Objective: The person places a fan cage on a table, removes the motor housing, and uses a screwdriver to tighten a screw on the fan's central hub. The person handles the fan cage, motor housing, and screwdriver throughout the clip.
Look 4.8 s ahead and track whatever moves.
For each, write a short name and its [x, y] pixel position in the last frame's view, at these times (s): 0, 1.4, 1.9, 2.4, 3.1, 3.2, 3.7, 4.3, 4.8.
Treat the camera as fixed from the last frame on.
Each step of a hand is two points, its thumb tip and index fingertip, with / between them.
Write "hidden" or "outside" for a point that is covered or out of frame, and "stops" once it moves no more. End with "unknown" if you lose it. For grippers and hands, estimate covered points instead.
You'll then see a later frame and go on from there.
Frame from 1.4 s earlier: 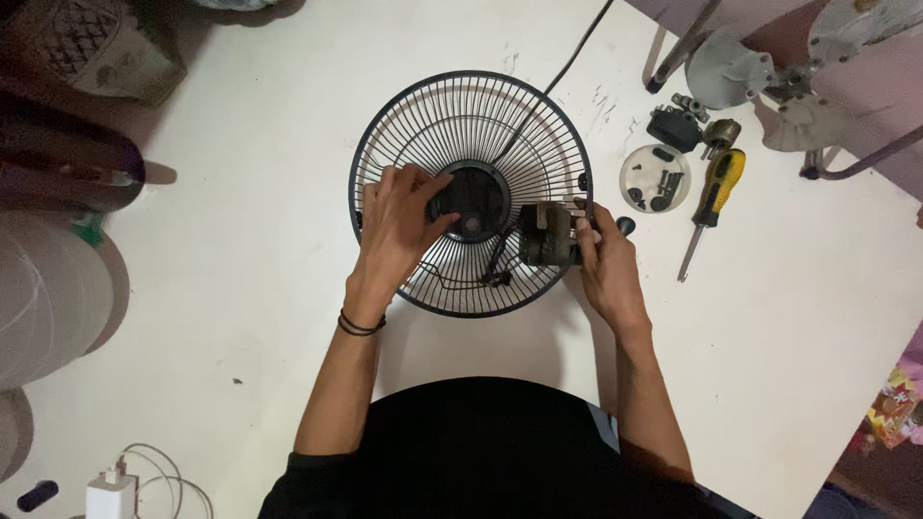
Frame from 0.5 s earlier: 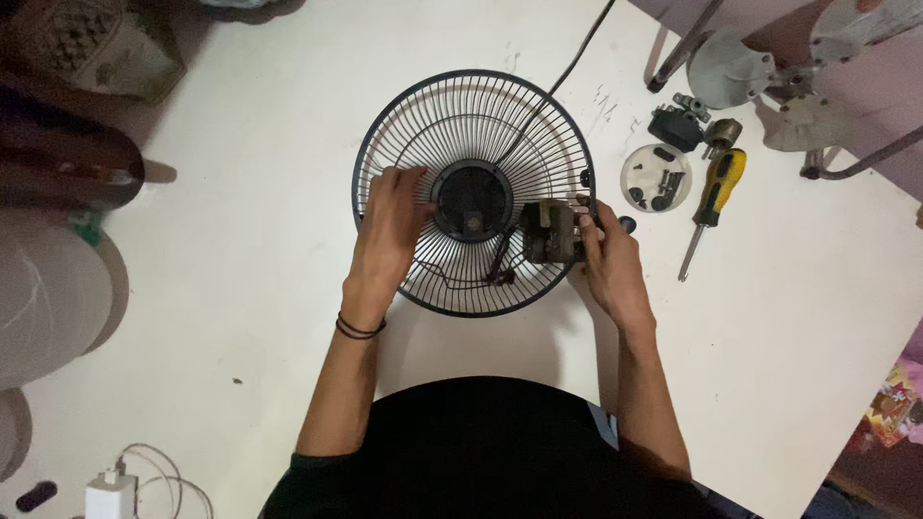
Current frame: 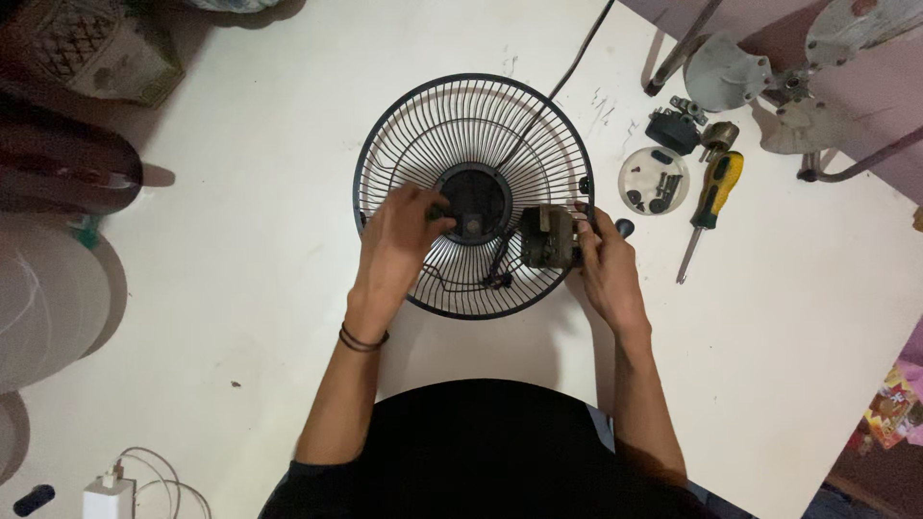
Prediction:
left hand: [451, 223]/[438, 197] [452, 206]/[460, 160] [452, 206]/[457, 165] [454, 209]/[455, 170] [452, 215]/[456, 173] [452, 216]/[456, 172] [449, 205]/[453, 151] [466, 208]/[442, 194] [461, 203]/[445, 181]
right hand: [583, 221]/[582, 212] [584, 178]/[575, 172] stops

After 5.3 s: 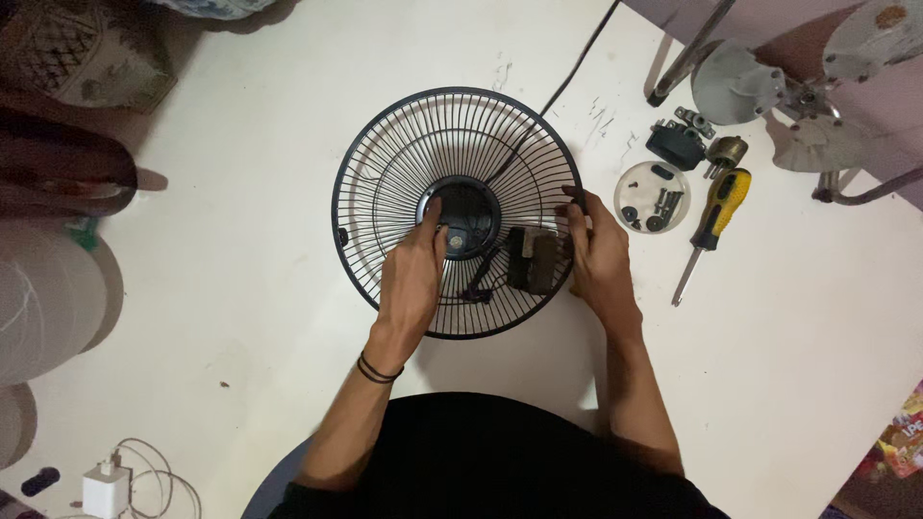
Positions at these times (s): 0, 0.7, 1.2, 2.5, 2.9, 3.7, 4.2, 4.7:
left hand: [444, 230]/[432, 204] [443, 232]/[435, 201] [440, 240]/[440, 198] [442, 230]/[433, 229] [443, 232]/[435, 231] [445, 235]/[435, 232] [446, 236]/[436, 233] [446, 235]/[437, 208]

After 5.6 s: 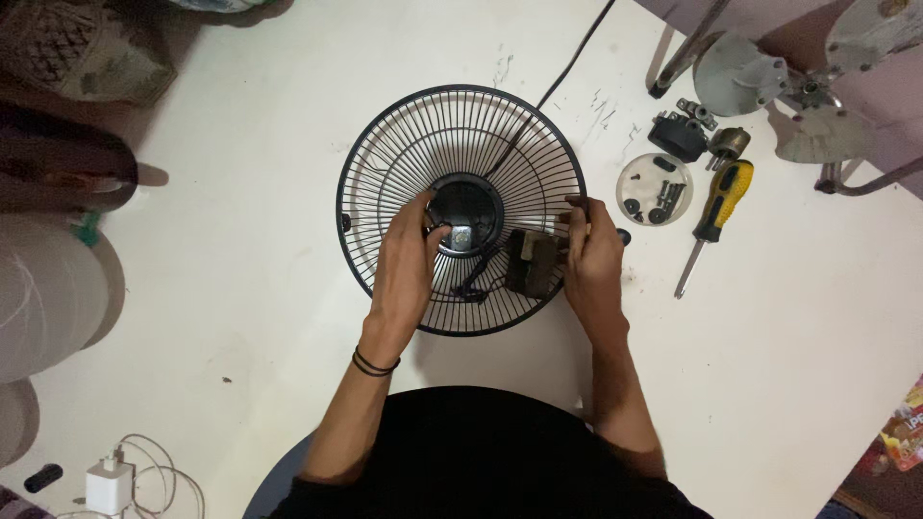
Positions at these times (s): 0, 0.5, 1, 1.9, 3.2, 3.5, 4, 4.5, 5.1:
left hand: [446, 227]/[431, 191] [446, 228]/[433, 222] [447, 228]/[433, 226] [447, 229]/[427, 207] [448, 230]/[438, 189] stops

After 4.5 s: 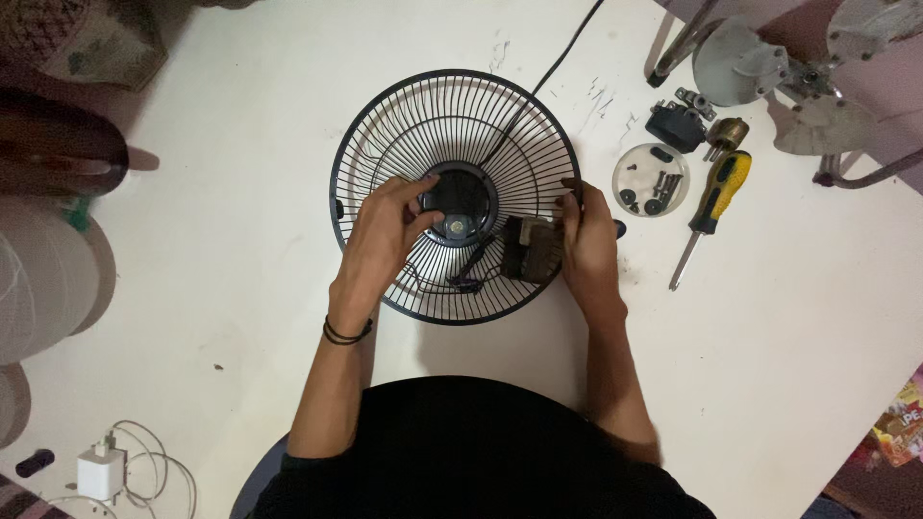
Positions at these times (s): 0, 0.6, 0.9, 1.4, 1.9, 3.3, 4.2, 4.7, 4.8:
left hand: [440, 223]/[436, 180] [442, 221]/[434, 180] [445, 220]/[437, 178] [484, 189]/[475, 179] [625, 172]/[627, 163] [644, 167]/[639, 163] [657, 164]/[653, 158] [656, 167]/[654, 158] [652, 170]/[650, 158]
right hand: [570, 195]/[566, 187] [575, 195]/[571, 184] [573, 194]/[578, 184] [621, 212]/[621, 200] [672, 197]/[680, 185] [666, 171]/[670, 168] [667, 172]/[666, 170] [739, 162]/[751, 164] [743, 162]/[776, 159]

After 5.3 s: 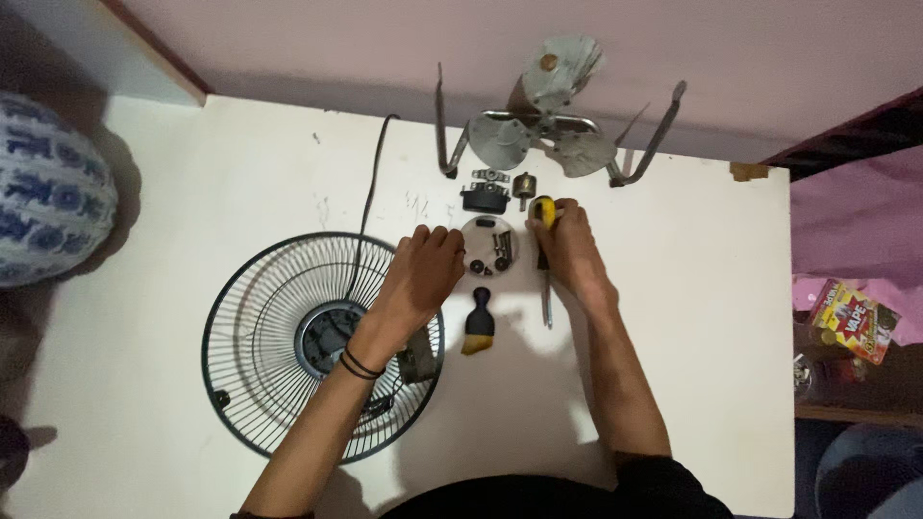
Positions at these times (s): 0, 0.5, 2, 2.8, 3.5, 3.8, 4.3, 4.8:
yellow and black screwdriver: [545, 248] [537, 236] [366, 272] [365, 294] [358, 302] [354, 304] [358, 300] [353, 306]
left hand: [461, 259]/[457, 251] [435, 289]/[434, 281] [314, 373]/[319, 359] [315, 381]/[313, 370] [308, 381]/[309, 370] [309, 384]/[312, 370] [306, 385]/[310, 370] [302, 381]/[310, 366]
right hand: [535, 220]/[559, 205] [530, 216]/[553, 183] [364, 270]/[376, 226] [360, 293]/[383, 244] [355, 298]/[374, 255] [351, 302]/[362, 255] [359, 299]/[368, 251] [354, 304]/[363, 260]

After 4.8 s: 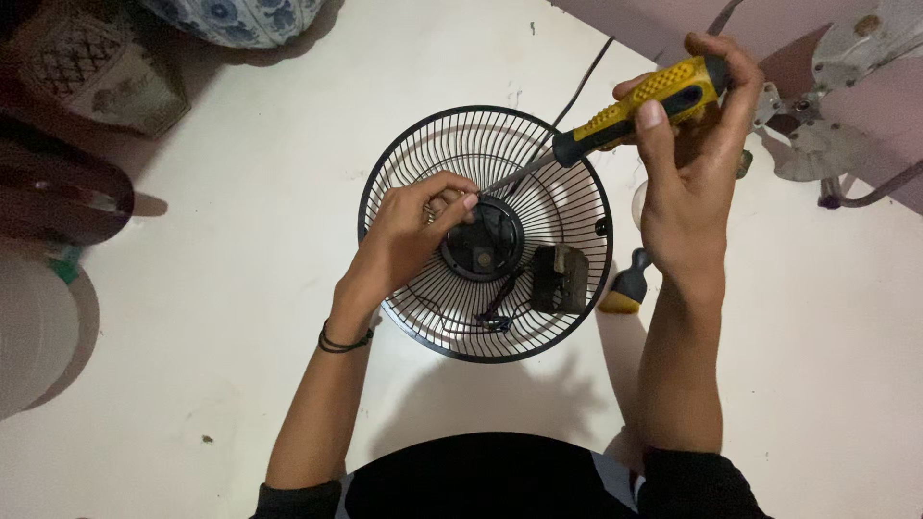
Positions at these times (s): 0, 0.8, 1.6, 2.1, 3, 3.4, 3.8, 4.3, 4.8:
yellow and black screwdriver: [614, 123] [574, 133] [499, 151] [498, 152] [496, 160] [500, 154] [492, 160] stops
left hand: [472, 201]/[477, 196] [461, 200]/[462, 195] [431, 210]/[443, 204] [425, 218]/[444, 202] [466, 365]/[477, 345] [464, 302]/[466, 282] [455, 333]/[457, 310] [450, 348]/[457, 322] [431, 340]/[442, 302]
right hand: [648, 106]/[694, 57] [578, 131]/[633, 67] [494, 159]/[521, 95] [490, 159]/[516, 94] [482, 173]/[510, 108] [485, 173]/[509, 107] [478, 180]/[503, 113] [477, 178]/[502, 111] [487, 176]/[497, 97]

